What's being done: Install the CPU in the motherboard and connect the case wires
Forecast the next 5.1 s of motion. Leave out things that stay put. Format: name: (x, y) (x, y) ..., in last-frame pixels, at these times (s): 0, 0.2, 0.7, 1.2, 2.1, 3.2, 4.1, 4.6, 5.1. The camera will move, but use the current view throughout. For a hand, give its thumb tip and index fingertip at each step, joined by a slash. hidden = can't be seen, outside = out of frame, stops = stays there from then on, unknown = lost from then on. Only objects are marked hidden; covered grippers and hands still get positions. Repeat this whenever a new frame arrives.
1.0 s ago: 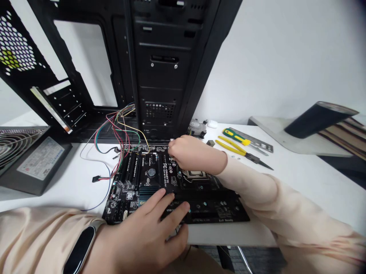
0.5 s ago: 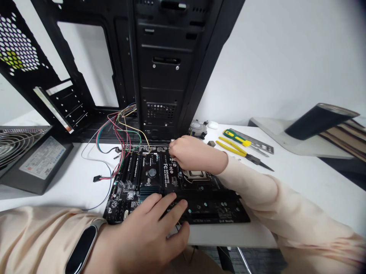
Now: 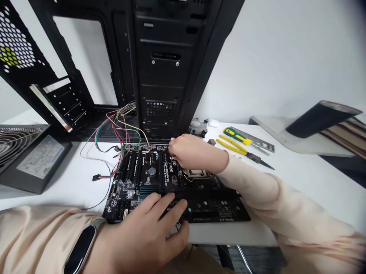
left hand: (177, 238)/(185, 224) (178, 237)/(185, 223) (178, 238)/(184, 225) (178, 241)/(184, 224) (178, 238)/(184, 226) (139, 167)/(148, 173) (136, 171)/(145, 173) (136, 171)/(146, 172) (138, 170)/(148, 161)
right hand: (178, 154)/(177, 157) (178, 154)/(177, 157) (178, 154)/(177, 157) (178, 154)/(176, 156) (178, 155)/(176, 157) (158, 173)/(154, 174) (159, 171)/(156, 172) (152, 174)/(154, 172) (153, 168)/(154, 166)

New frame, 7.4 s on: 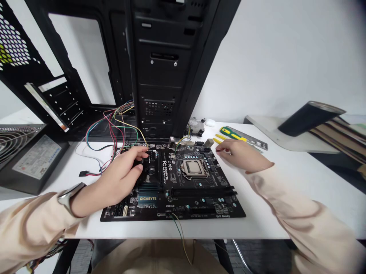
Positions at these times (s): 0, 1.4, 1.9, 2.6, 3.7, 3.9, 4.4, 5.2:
silver coin cell battery: hidden hidden (146, 159) (150, 167) stops
left hand: (140, 163)/(147, 150) outside/(138, 269) (135, 193)/(140, 166) (140, 168)/(147, 160) (147, 171)/(151, 165) (147, 171)/(151, 165) stops
right hand: (219, 151)/(217, 154) (206, 131)/(202, 135) (154, 162)/(149, 169) (155, 164)/(149, 170) (162, 168)/(155, 174) (160, 170)/(156, 176) (161, 170)/(152, 175) (163, 166)/(150, 173)

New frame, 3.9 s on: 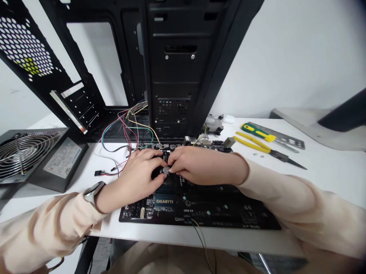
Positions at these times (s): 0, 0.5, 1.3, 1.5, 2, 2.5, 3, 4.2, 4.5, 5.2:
left hand: (162, 172)/(166, 167) (163, 171)/(165, 168) (164, 171)/(166, 169) (165, 171)/(166, 170) (166, 171)/(167, 170) (163, 171)/(167, 167) (166, 172)/(167, 169) (164, 173)/(168, 166) (166, 170)/(168, 168) (159, 163)/(164, 157)
right hand: (176, 172)/(172, 178) (177, 172)/(167, 176) (179, 167)/(165, 175) (182, 171)/(170, 175) (176, 175)/(174, 177) (179, 170)/(167, 175) (183, 165)/(172, 177) (184, 164)/(172, 175) (183, 165)/(172, 175) (183, 168)/(174, 176)

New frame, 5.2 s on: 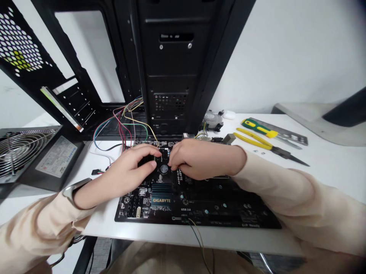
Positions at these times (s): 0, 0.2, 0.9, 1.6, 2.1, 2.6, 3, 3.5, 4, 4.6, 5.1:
bundle of multicolored case wires: (125, 122) (125, 122) (125, 122) (125, 122) (125, 122) (125, 122) (125, 122) (116, 122) (111, 123) (118, 127) (116, 124)
left hand: (155, 162)/(161, 155) (150, 190)/(161, 157) (146, 187)/(161, 148) (154, 172)/(163, 157) (151, 175)/(163, 163) (157, 172)/(163, 156) (136, 146)/(145, 139) (111, 127)/(112, 141) (86, 140)/(79, 153) (123, 151)/(115, 154) (124, 139)/(120, 139)
right hand: (180, 166)/(171, 174) (175, 189)/(177, 176) (174, 187)/(179, 178) (174, 188)/(177, 178) (176, 185)/(179, 177) (175, 193)/(176, 176) (175, 194)/(176, 176) (175, 194)/(172, 175) (172, 184)/(167, 177) (145, 139)/(146, 137) (123, 135)/(124, 127)

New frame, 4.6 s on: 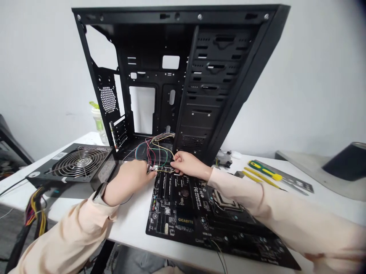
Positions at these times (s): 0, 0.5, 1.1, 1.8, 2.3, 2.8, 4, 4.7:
bundle of multicolored case wires: (153, 152) (150, 150) (151, 149) (148, 147) (142, 146) (138, 144) stops
teal and red case cable with black plug: hidden hidden hidden hidden (150, 163) (169, 155) (150, 164) (166, 148)
left hand: (155, 171)/(146, 174) (155, 162)/(151, 162) (160, 161)/(156, 166) (154, 152)/(152, 160) (149, 146)/(148, 149) (139, 140)/(140, 142) (145, 141)/(143, 145) (141, 145)/(141, 143)
right hand: (171, 165)/(171, 163) (155, 159)/(154, 152) (155, 156)/(155, 145) (155, 163)/(151, 160) (154, 164)/(159, 170) (176, 164)/(182, 169) (163, 173)/(153, 171) (163, 158)/(164, 161)

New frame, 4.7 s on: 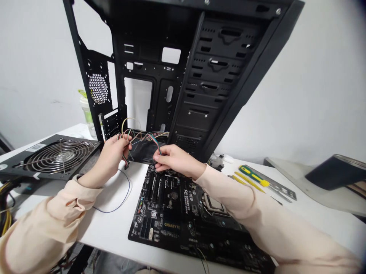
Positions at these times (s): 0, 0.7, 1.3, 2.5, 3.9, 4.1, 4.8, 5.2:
teal and red case cable with black plug: (157, 147) (146, 157) (145, 160) (142, 162) stops
left hand: (130, 142)/(131, 139) (138, 148)/(136, 154) (137, 147)/(136, 150) (136, 147)/(135, 148) (138, 151)/(134, 157) (138, 149)/(134, 153) (137, 149)/(132, 151) (134, 142)/(131, 148)
right hand: (154, 157)/(154, 160) (154, 164)/(151, 165) (151, 165)/(150, 167) (152, 165)/(147, 165) (150, 167)/(147, 165) (152, 161)/(146, 160) (158, 163)/(145, 160) (156, 164)/(145, 162)

